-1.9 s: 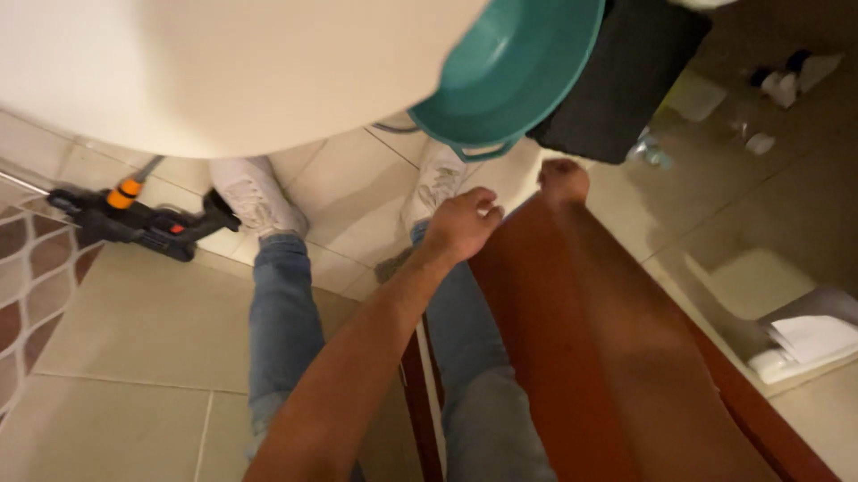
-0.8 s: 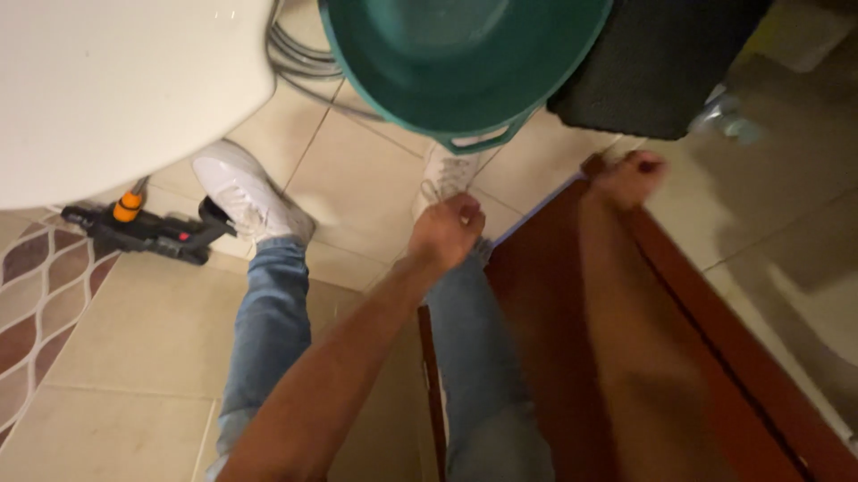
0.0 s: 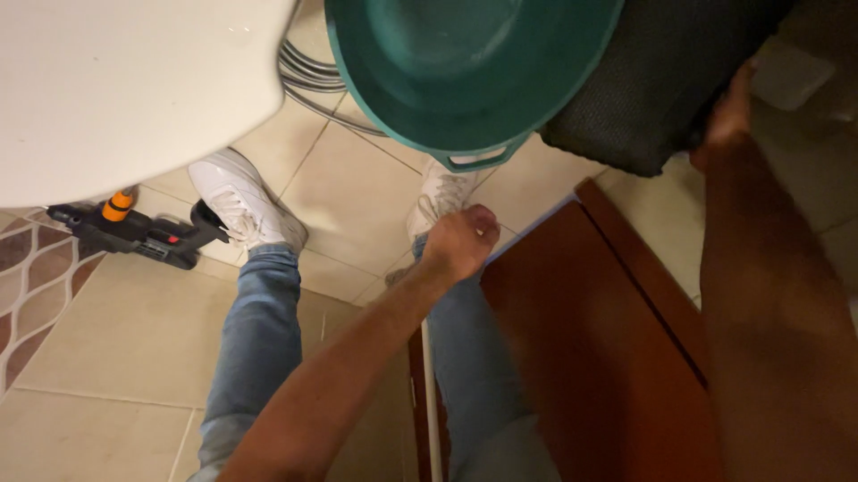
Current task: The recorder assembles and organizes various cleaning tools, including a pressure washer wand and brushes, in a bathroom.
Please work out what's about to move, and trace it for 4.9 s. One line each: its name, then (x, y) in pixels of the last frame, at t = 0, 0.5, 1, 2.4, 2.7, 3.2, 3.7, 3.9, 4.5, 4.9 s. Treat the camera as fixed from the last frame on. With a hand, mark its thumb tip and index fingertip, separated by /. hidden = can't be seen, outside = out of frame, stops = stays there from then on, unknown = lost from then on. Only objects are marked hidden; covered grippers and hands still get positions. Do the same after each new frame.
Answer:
black plastic carrying case: (660, 80) (688, 88) (733, 106) (652, 179) (656, 244) outside hidden hidden hidden hidden
left hand: (493, 224)/(493, 220) (506, 235)/(503, 230) (659, 204)/(623, 159) (665, 326)/(644, 275) (663, 427)/(637, 371) outside outside outside outside unknown
right hand: (750, 64)/(721, 87) (759, 90)/(735, 96) (685, 163)/(713, 170) (606, 213)/(591, 205) (617, 257)/(605, 248) (658, 386)/(649, 366) (518, 170)/(482, 190) outside unknown

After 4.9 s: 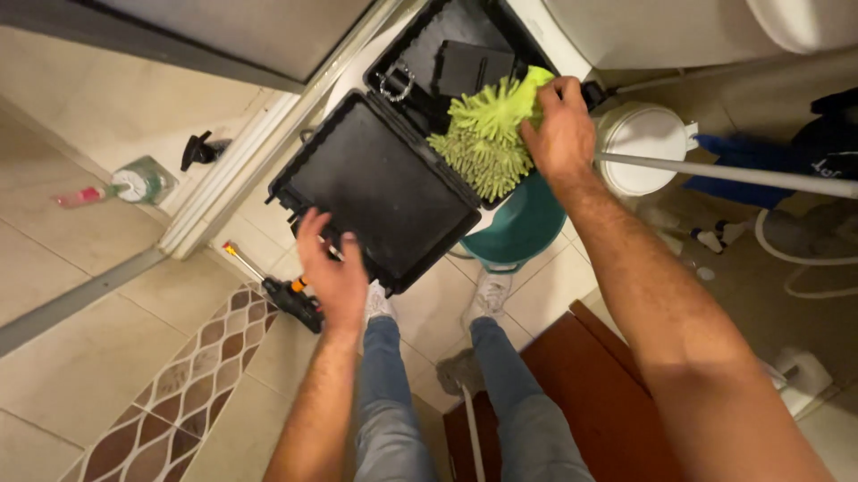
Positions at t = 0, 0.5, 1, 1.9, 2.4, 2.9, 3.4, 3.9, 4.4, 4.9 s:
green microfiber wash mitt: (492, 134) (485, 199) (424, 242) (369, 253) (363, 248) (354, 248) (372, 252) (477, 371) hidden hidden
black battery pack with red latch: (473, 68) (473, 68) (473, 68) (453, 63) (456, 63) (443, 40) (428, 35) stops
left hand: (344, 237)/(321, 215) (426, 207)/(457, 203) (409, 282)/(407, 252) (375, 282)/(373, 258) (370, 279)/(367, 257) (366, 278)/(365, 257) (381, 287)/(381, 264) (450, 354)/(455, 317) outside outside
right hand: (525, 122)/(540, 89) (487, 257)/(498, 256) (506, 217)/(511, 213) (459, 106)/(475, 42) (473, 72)/(463, 72) (437, 53)/(453, 74) (476, 180)/(471, 179) (527, 318)/(516, 312) outside outside

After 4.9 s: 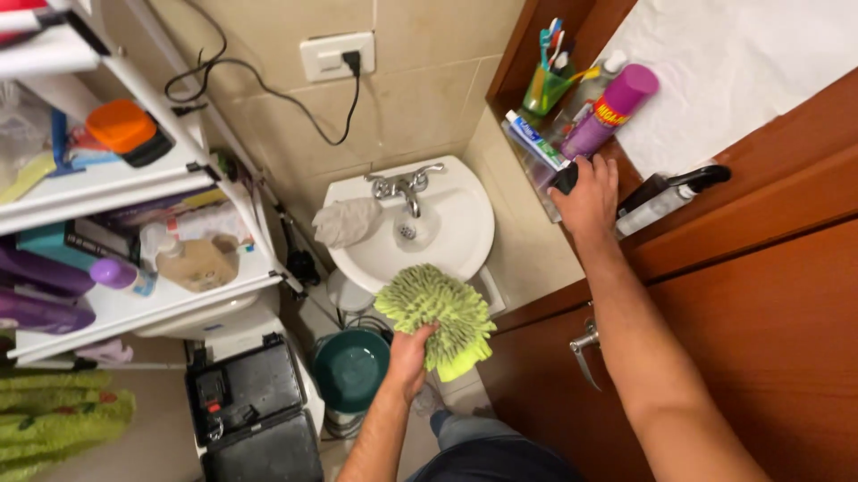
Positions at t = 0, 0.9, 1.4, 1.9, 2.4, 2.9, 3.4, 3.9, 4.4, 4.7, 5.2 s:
green microfiber wash mitt: (437, 319) (399, 341) (312, 466) (305, 463) (285, 399) (240, 378) (253, 372) (241, 373) (250, 367) (224, 354) (250, 384)
black battery pack with red latch: (568, 178) (541, 205) (301, 382) (243, 387) (231, 379) hidden hidden hidden hidden hidden hidden
left hand: (434, 324)/(433, 305) (383, 349)/(380, 330) (300, 468)/(291, 463) (304, 470)/(298, 465) (277, 422)/(263, 427) (305, 430)/(305, 429) (327, 464)/(326, 461) outside outside outside outside
right hand: (552, 185)/(577, 157) (524, 216)/(546, 185) (303, 401)/(293, 374) (256, 399)/(234, 381) (279, 389)/(267, 373) (236, 393)/(213, 379) (244, 402)/(219, 396) (254, 397)/(245, 390) (245, 378)/(241, 370) (221, 385)/(213, 380) (276, 420)/(265, 409)

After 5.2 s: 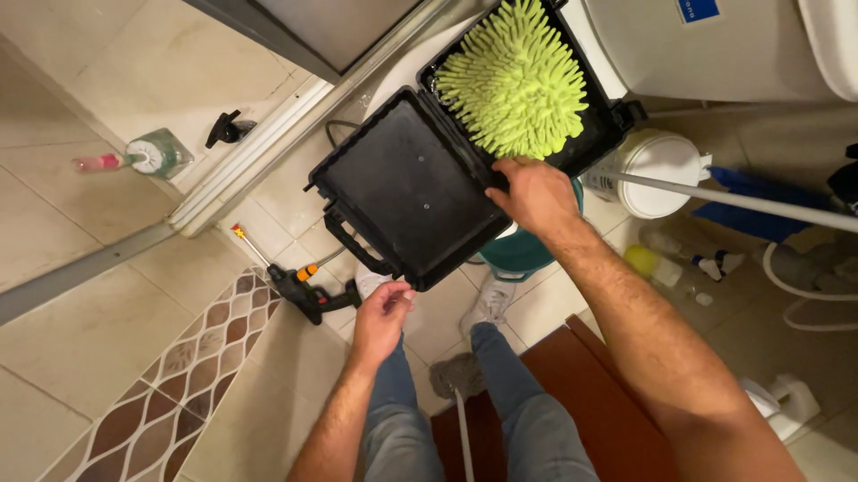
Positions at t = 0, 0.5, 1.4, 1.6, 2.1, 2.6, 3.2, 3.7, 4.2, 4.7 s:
black pressure washer gun: (295, 292) (295, 292) (294, 287) (297, 282) (290, 281) (280, 314) (242, 331) (216, 324) (201, 323) (201, 324)
gray hose with orange connector: (331, 126) (331, 126) (331, 126) (331, 126) (337, 181) (295, 142) (250, 161) stops
left hand: (410, 293)/(409, 287) (385, 300)/(388, 296) (303, 287)/(286, 296) (307, 280)/(282, 288) (297, 286)/(267, 284) (292, 308)/(248, 307) (250, 331)/(201, 315) (222, 329)/(167, 310) (209, 324)/(153, 309) (211, 328)/(150, 312)
right hand: (490, 196)/(498, 166) (443, 285)/(441, 288) (342, 301)/(343, 303) (338, 290)/(338, 293) (345, 295)/(344, 299) (303, 284)/(305, 289) (245, 318)/(231, 298) (243, 318)/(235, 303) (243, 314)/(231, 293) (244, 316)/(239, 296)

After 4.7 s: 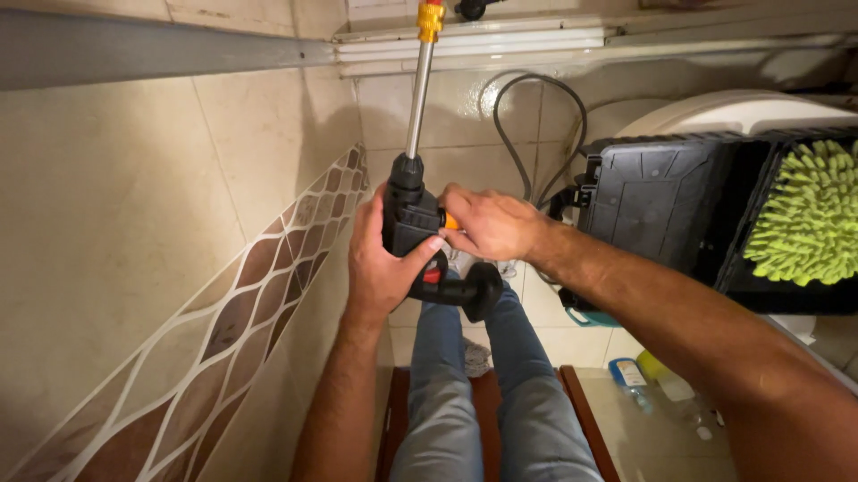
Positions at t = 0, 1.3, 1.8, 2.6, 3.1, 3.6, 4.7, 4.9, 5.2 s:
black pressure washer gun: (409, 218) (399, 223) (400, 228) (396, 239) (404, 253) (407, 259) (392, 254) (388, 253) (390, 261)
left hand: (436, 238)/(388, 178) (425, 237)/(380, 191) (429, 240)/(381, 193) (423, 250)/(381, 209) (421, 267)/(394, 225) (430, 272)/(396, 232) (410, 268)/(387, 225) (402, 266)/(385, 230) (398, 271)/(395, 239)
right hand: (445, 236)/(448, 211) (433, 240)/(433, 209) (438, 241)/(432, 214) (437, 253)/(434, 224) (441, 264)/(438, 238) (445, 268)/(439, 238) (453, 266)/(449, 229) (447, 267)/(436, 224) (448, 282)/(432, 233)

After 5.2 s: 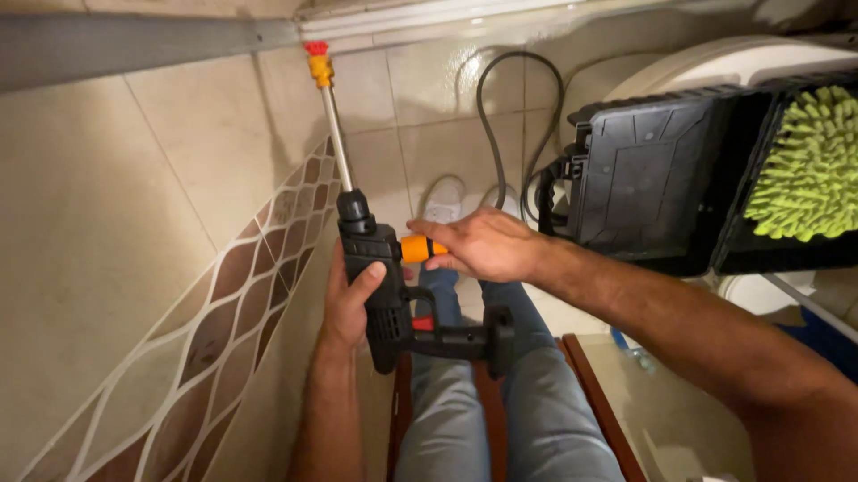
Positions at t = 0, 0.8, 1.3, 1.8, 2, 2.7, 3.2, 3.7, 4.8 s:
black pressure washer gun: (370, 256) (388, 258) (384, 256) (416, 281) (411, 281) (411, 284) (409, 278) (410, 275) (398, 277)
gray hose with orange connector: (509, 54) (500, 55) (488, 35) (489, 51) (488, 54) (484, 58) (488, 53) (484, 61) (483, 54)
left hand: (378, 267)/(374, 231) (409, 277)/(375, 220) (419, 268)/(364, 241) (442, 289)/(394, 265) (441, 289)/(394, 266) (432, 290)/(386, 265) (432, 291)/(387, 262) (432, 290)/(389, 260) (425, 288)/(378, 268)
right hand: (432, 272)/(412, 222) (427, 275)/(427, 252) (439, 224)/(436, 227) (413, 247)/(412, 255) (409, 249)/(409, 253) (405, 243)/(405, 251) (402, 238)/(404, 247) (404, 243)/(401, 249) (402, 246)/(404, 251)

